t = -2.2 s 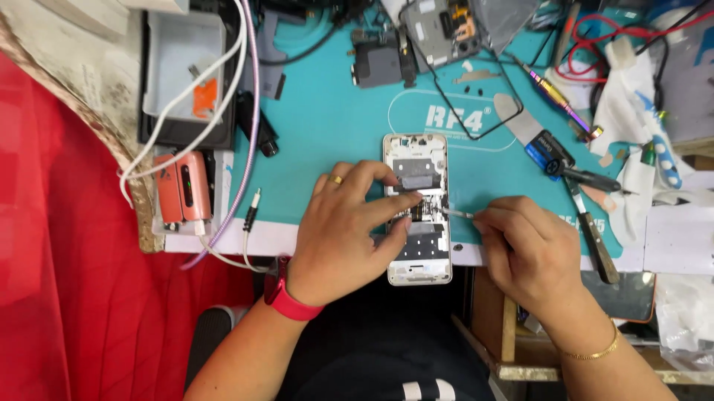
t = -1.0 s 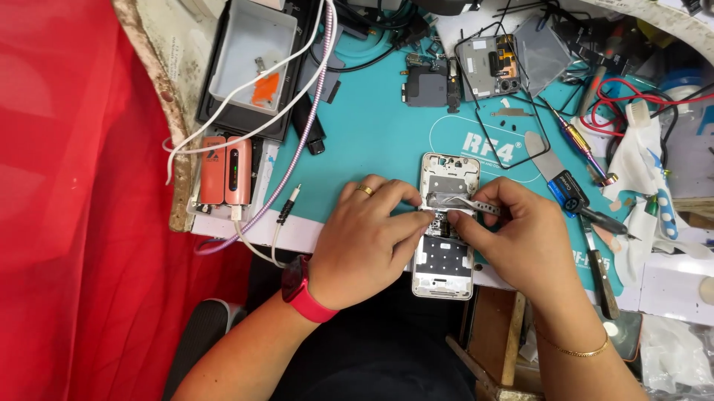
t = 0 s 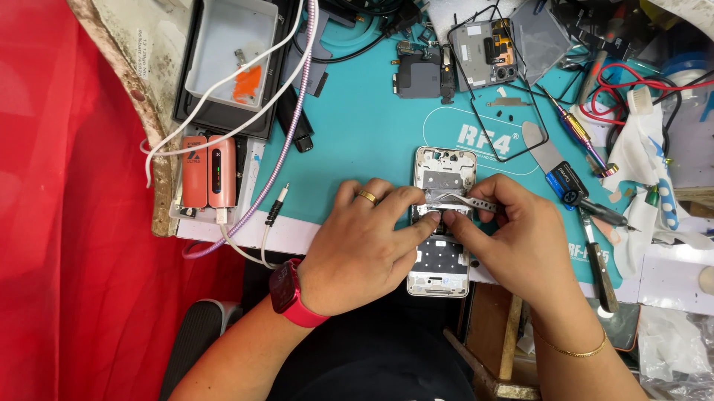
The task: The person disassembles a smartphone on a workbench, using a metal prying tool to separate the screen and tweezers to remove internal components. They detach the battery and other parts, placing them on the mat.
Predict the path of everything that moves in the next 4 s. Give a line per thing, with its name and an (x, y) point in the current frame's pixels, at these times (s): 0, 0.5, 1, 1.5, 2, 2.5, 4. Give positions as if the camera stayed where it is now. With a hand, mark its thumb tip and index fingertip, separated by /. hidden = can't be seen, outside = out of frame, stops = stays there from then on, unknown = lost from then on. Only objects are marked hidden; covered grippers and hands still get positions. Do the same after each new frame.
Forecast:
metal tweezers: (471, 202) (474, 198) (475, 198) (476, 194) (482, 223) (484, 223) (466, 225)
left hand: (413, 237)/(434, 220) (410, 237)/(431, 224) (409, 237)/(432, 224) (415, 242)/(438, 222) (416, 240)/(440, 222) (415, 238)/(440, 222) (410, 251)/(435, 250)
right hand: (450, 218)/(471, 212) (450, 217)/(472, 211) (446, 215)/(472, 209) (480, 207)/(481, 206) (500, 229)/(491, 223) (501, 228)/(491, 223) (485, 228)/(480, 221)

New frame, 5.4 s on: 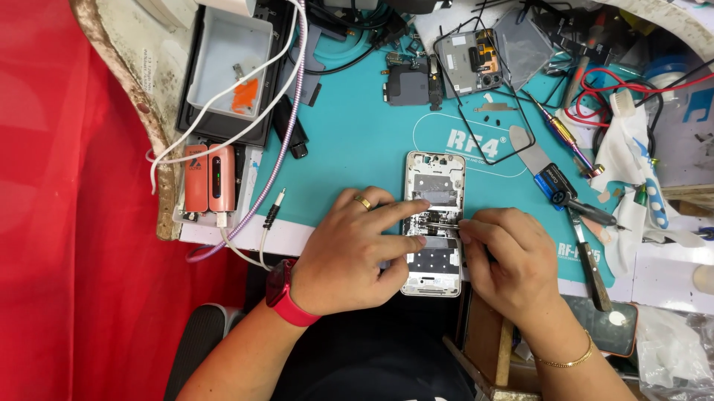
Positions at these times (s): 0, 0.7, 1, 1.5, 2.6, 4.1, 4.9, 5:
metal tweezers: (453, 227) (452, 222) (449, 225) (452, 224) (500, 231) (493, 224) (480, 228) (480, 228)
left hand: (401, 251)/(423, 249) (401, 251)/(423, 248) (401, 250)/(422, 250) (400, 249)/(422, 249) (421, 262)/(440, 242) (422, 273)/(434, 244) stops
right hand: (471, 230)/(464, 228) (469, 224)/(462, 221) (469, 226)/(458, 224) (471, 226)/(461, 225) (498, 230)/(497, 231) (496, 226)/(490, 219) (491, 228)/(485, 224) (491, 228)/(485, 225)

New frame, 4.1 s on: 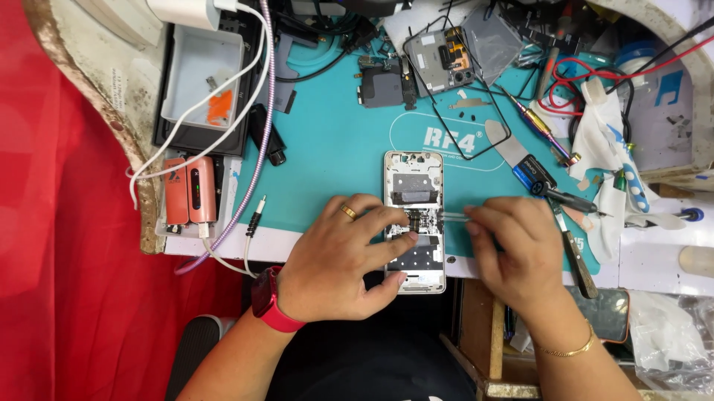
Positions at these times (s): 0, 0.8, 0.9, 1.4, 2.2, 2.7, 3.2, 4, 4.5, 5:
metal tweezers: (463, 217) (452, 222) (452, 222) (448, 221) (484, 213) (514, 245) stops
black precision screwdriver: (570, 200) (570, 200) (570, 200) (570, 200) (570, 200) (570, 200) (570, 200) (594, 213) (459, 214) (441, 223)
left hand: (404, 270)/(414, 241) (406, 276)/(414, 236) (406, 275)/(414, 236) (407, 274)/(413, 236) (373, 214)/(381, 202) (379, 219)/(380, 200) (380, 219)/(380, 196) (388, 225)/(395, 218) (387, 223)/(391, 211) (386, 223)/(389, 213)
right hand: (475, 220)/(469, 213) (471, 222)/(466, 219) (471, 222)/(465, 220) (466, 226)/(463, 219) (507, 218)/(502, 212) (613, 210)/(598, 210) (642, 235)/(617, 199) (565, 222)/(582, 209) (435, 225)/(475, 195) (419, 233)/(458, 214)

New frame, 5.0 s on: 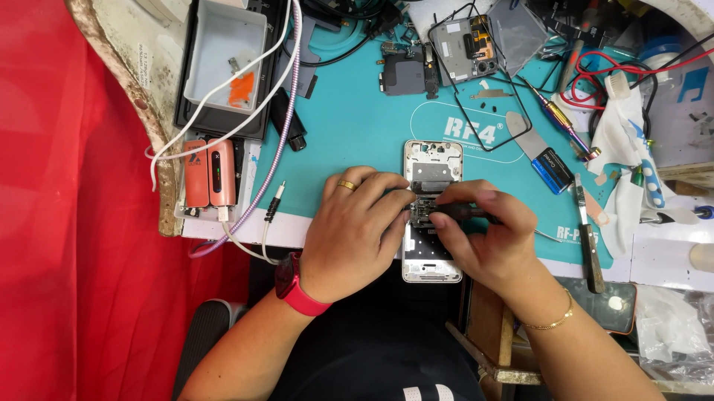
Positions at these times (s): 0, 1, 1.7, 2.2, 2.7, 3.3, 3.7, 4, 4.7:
black precision screwdriver: (463, 211) (444, 210) (458, 211) (450, 211) stops
right hand: (439, 220)/(483, 201) (426, 220)/(454, 202) (432, 221)/(456, 206) (429, 221)/(464, 199) (439, 221)/(467, 202) (451, 222)/(470, 204) (441, 222)/(460, 198) (432, 219)/(449, 199) (439, 216)/(454, 202)

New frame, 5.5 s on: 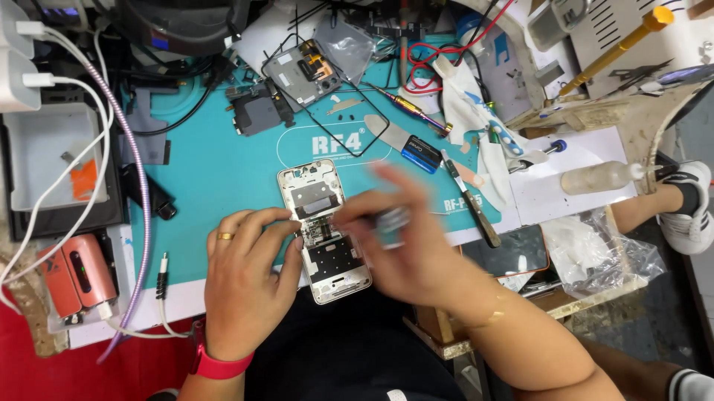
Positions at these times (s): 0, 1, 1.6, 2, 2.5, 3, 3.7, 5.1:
black precision screwdriver: (382, 219) (503, 157) (481, 151) (509, 145) (550, 149) (510, 164) (580, 141) (568, 149)
white wiping cloth: (493, 173) (493, 173) (493, 173) (496, 170) (520, 174) (494, 154) (526, 147) (531, 153)
pink adhesive film strip: (469, 175) (469, 175) (469, 175) (474, 182) (489, 180) hidden hidden (503, 157)
left hand: (297, 237)/(297, 227) (299, 239)/(301, 230) (298, 239)/(301, 230) (297, 239)/(300, 231) (297, 239)/(301, 230) (297, 240)/(301, 231) (296, 241)/(300, 232) (500, 160)/(498, 160)
right hand: (363, 216)/(353, 207) (499, 161)/(501, 159) (472, 158)/(478, 154) (505, 155)/(514, 158) (543, 149)/(542, 154) (498, 166)/(508, 157) (553, 139)/(552, 134) (543, 145)/(550, 136)

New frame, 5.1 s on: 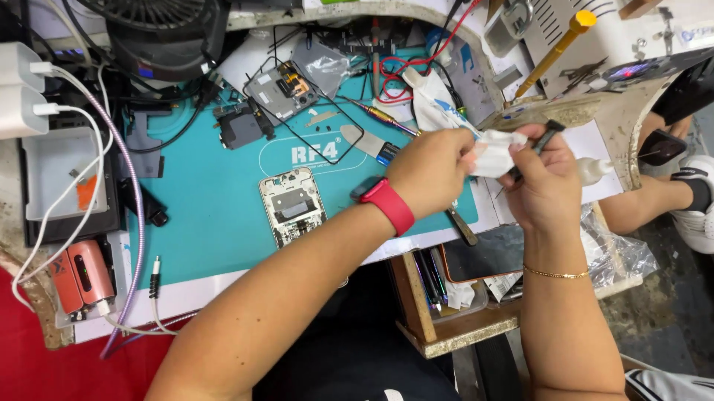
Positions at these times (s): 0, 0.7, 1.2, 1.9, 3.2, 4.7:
black precision screwdriver: (535, 149) (500, 159) (519, 153) (538, 154) (314, 217) (306, 223)
white wiping cloth: (494, 154) (474, 165) (486, 163) (485, 172) (414, 187) (414, 187)
pink adhesive film strip: (469, 159) (433, 145) (432, 154) (442, 164) stops
left hand: (465, 162)/(465, 162) (419, 146)/(419, 159) (429, 155)/(427, 156) (342, 195)/(348, 179) (278, 264)/(284, 265) (278, 264)/(283, 265)
right hand: (511, 146)/(517, 137) (488, 165)/(486, 157) (514, 146)/(517, 122) (535, 146)/(529, 130) (310, 230)/(313, 208) (308, 234)/(306, 214)

